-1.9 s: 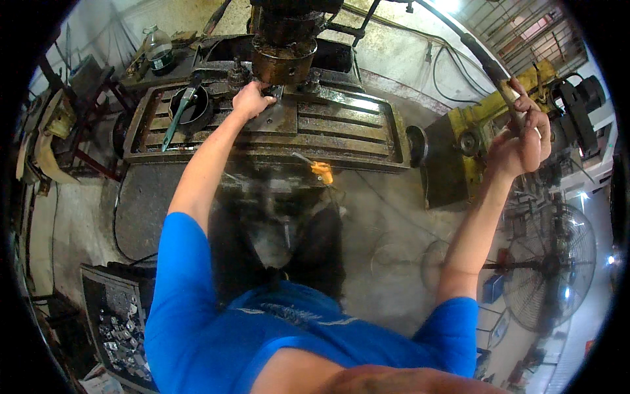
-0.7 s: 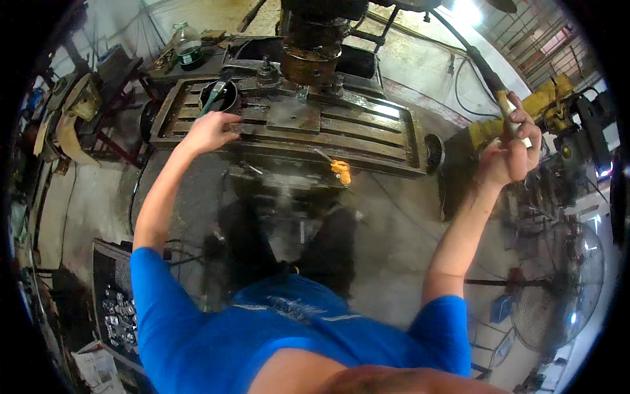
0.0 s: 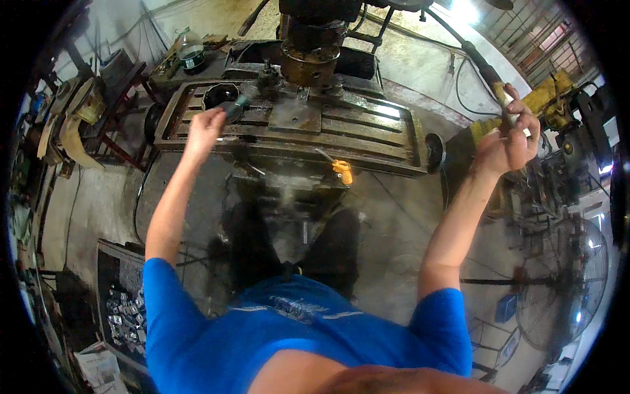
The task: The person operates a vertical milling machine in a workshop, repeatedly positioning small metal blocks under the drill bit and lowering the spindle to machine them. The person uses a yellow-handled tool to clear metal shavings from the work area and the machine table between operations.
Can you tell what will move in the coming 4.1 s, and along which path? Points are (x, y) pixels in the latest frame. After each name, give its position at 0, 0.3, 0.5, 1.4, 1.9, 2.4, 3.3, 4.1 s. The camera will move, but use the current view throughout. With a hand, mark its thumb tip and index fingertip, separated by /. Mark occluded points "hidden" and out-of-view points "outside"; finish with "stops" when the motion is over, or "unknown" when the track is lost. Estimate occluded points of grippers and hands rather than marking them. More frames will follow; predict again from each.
green-handled brush: (230, 111) (273, 99) (274, 98) (209, 100) (213, 103) (211, 110) stops
long spindle feed lever: (489, 74) (486, 72) (486, 74) (468, 79) (463, 89) (475, 80) (502, 72) (527, 33)
left hand: (223, 114)/(224, 113) (269, 99)/(267, 98) (270, 101)/(268, 98) (202, 115)/(200, 102) (200, 120)/(187, 102) (106, 220)/(96, 212) (116, 289)/(110, 290) (119, 199)/(120, 201)
right hand: (511, 130)/(513, 122) (509, 130)/(512, 123) (508, 131)/(511, 124) (485, 141)/(487, 139) (474, 145)/(475, 146) (494, 133)/(495, 123) (536, 115)/(527, 108) (412, 166)/(406, 156)

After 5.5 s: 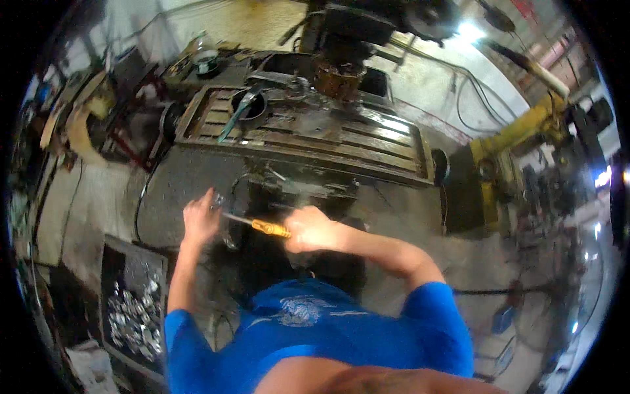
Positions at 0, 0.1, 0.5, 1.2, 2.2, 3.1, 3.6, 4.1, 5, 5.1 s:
yellow air blow gun: (266, 228) (297, 198) (338, 126) (352, 190) (356, 178) stops
long spindle feed lever: (523, 61) (523, 61) (523, 61) (523, 61) (523, 61) (499, 94) (492, 97) (497, 95) stops
small metal block: (217, 202) (207, 202) (207, 196) (291, 146) (324, 107) stops
left hand: (218, 209)/(212, 188) (208, 208)/(201, 188) (213, 195)/(206, 188) (296, 149)/(288, 139) (328, 115)/(313, 113) (323, 114)/(311, 103) stops
right hand: (298, 241)/(303, 231) (321, 223)/(327, 217) (345, 144)/(349, 142) (370, 212)/(372, 209) (397, 208)/(393, 200) (538, 147)/(524, 120) (521, 148)/(519, 125) (524, 143)/(522, 122) stops

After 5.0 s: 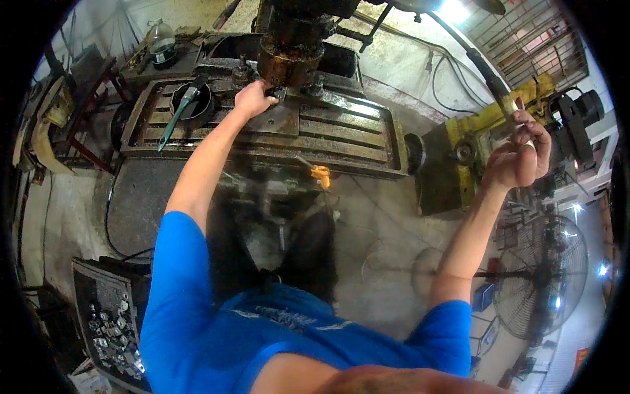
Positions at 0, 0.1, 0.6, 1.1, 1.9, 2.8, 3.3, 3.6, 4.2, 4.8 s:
green-handled brush: (179, 112) (179, 112) (179, 112) (179, 112) (179, 112) (172, 105) (247, 97) (244, 99) (246, 115) (253, 116)
long spindle feed lever: (492, 79) (490, 79) (485, 87) (488, 81) (489, 81) (472, 76) (470, 80) (464, 81) (453, 87) (449, 93)
left hand: (276, 102)/(268, 88) (275, 102)/(266, 88) (275, 102)/(266, 88) (274, 102)/(264, 87) (273, 100)/(264, 86) (167, 118)/(165, 111) (244, 100)/(245, 97) (243, 101)/(241, 96) (231, 124)/(235, 122) (239, 129)/(235, 119)
right hand: (526, 146)/(528, 121) (524, 140)/(524, 117) (513, 146)/(516, 127) (515, 136)/(516, 125) (522, 132)/(523, 119) (509, 143)/(515, 121) (501, 147)/(504, 129) (496, 146)/(500, 136) (479, 154)/(480, 144) (462, 162)/(464, 151)

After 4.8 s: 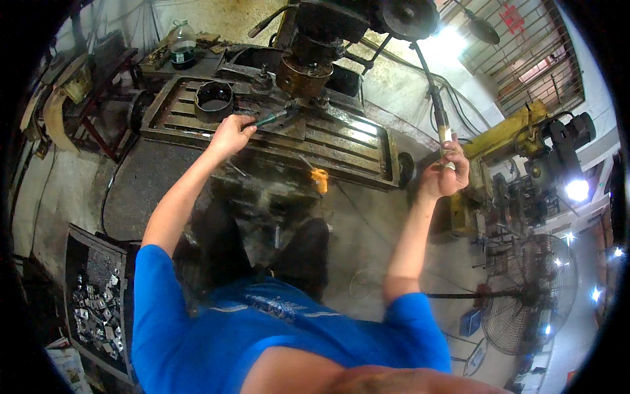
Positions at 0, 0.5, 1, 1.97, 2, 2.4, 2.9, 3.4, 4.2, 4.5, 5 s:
green-handled brush: (269, 118) (275, 119) (274, 116) (279, 106) (277, 105) (227, 102) (210, 95) (204, 104) stops
yellow air blow gun: (319, 176) (319, 176) (319, 176) (319, 176) (319, 176) (319, 176) (319, 176) (305, 184) (306, 138) (299, 129) (270, 212)
long spindle feed lever: (440, 113) (450, 108) (458, 101) (498, 62) (499, 62) (507, 64) stops
left hand: (255, 127)/(252, 119) (262, 130)/(261, 121) (260, 126)/(259, 116) (267, 116)/(270, 107) (266, 115)/(268, 107) (215, 119)/(216, 105) (199, 118)/(200, 100) (260, 177)/(265, 166) (237, 167)/(240, 158) (220, 170)/(224, 162) (231, 167)/(236, 164)
right hand: (446, 166)/(448, 156) (461, 161)/(463, 149) (477, 150)/(478, 141) (546, 80)/(539, 74) (543, 77)/(539, 73) (540, 100)/(550, 87) (331, 198)/(328, 193) (316, 208)/(319, 190) (315, 161)/(322, 159) (307, 149)/(315, 147) (297, 227)/(297, 224)

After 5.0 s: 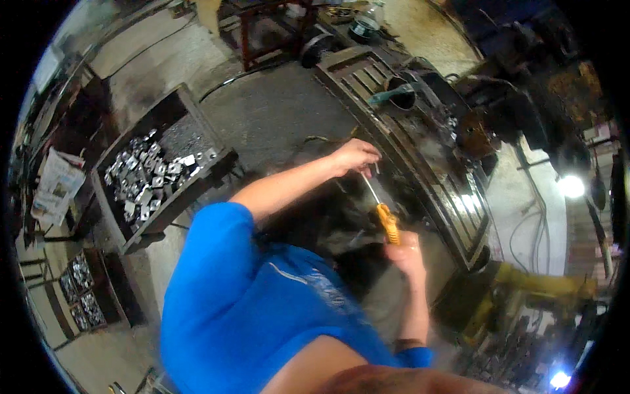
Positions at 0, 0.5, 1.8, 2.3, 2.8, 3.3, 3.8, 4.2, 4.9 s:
yellow air blow gun: (386, 219) (395, 212) (320, 161) (354, 180) (456, 219) (428, 220) stops
long spindle feed lever: (598, 234) (598, 234) (598, 234) (598, 234) (598, 234) (598, 234) (598, 234) (598, 234) (572, 244)
small metal block: hidden (156, 126) (268, 102) (316, 122) (419, 147) (438, 147) (447, 146) stops
left hand: (378, 159)/(380, 159) (156, 123)/(154, 123) (265, 112)/(263, 99) (304, 127)/(308, 113) (407, 150)/(412, 135) (431, 153)/(424, 140) (437, 151)/(436, 136) stops
right hand: (393, 245)/(393, 243) (393, 241)/(388, 227) (333, 197)/(337, 192) (360, 215)/(361, 210) (436, 236)/(433, 222) (420, 239)/(423, 233) (456, 266)/(458, 254) unknown

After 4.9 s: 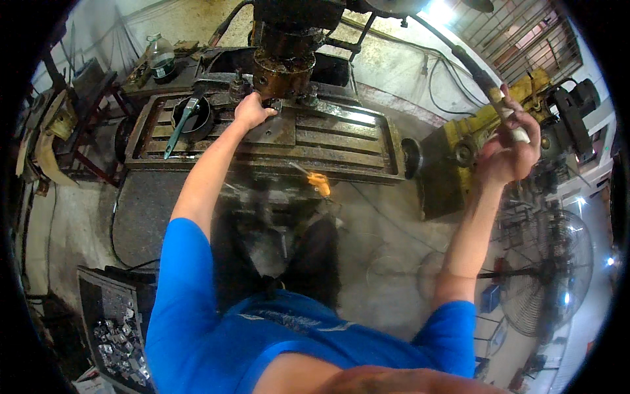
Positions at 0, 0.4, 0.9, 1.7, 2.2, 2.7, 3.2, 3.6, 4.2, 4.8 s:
long spindle feed lever: (482, 79) (475, 84) (472, 85) (471, 86) (473, 91) (464, 95) (452, 94) (449, 96) (459, 93) (486, 79)
small metal block: hidden hidden hidden hidden hidden hidden (100, 320) (89, 309) (73, 289) (118, 216)
left hand: (275, 114)/(261, 107) (275, 112)/(257, 103) (272, 112)/(261, 103) (271, 114)/(259, 107) (240, 137)/(242, 123) (100, 241)/(94, 229) (104, 322)/(97, 320) (111, 318)/(104, 313) (71, 289)/(70, 283) (113, 205)/(117, 207)
right hand: (524, 139)/(515, 113) (509, 147)/(503, 122) (503, 149)/(501, 125) (496, 149)/(498, 127) (491, 152)/(494, 127) (491, 149)/(488, 130) (477, 147)/(477, 130) (468, 147)/(469, 135) (479, 154)/(481, 134) (521, 128)/(516, 106)

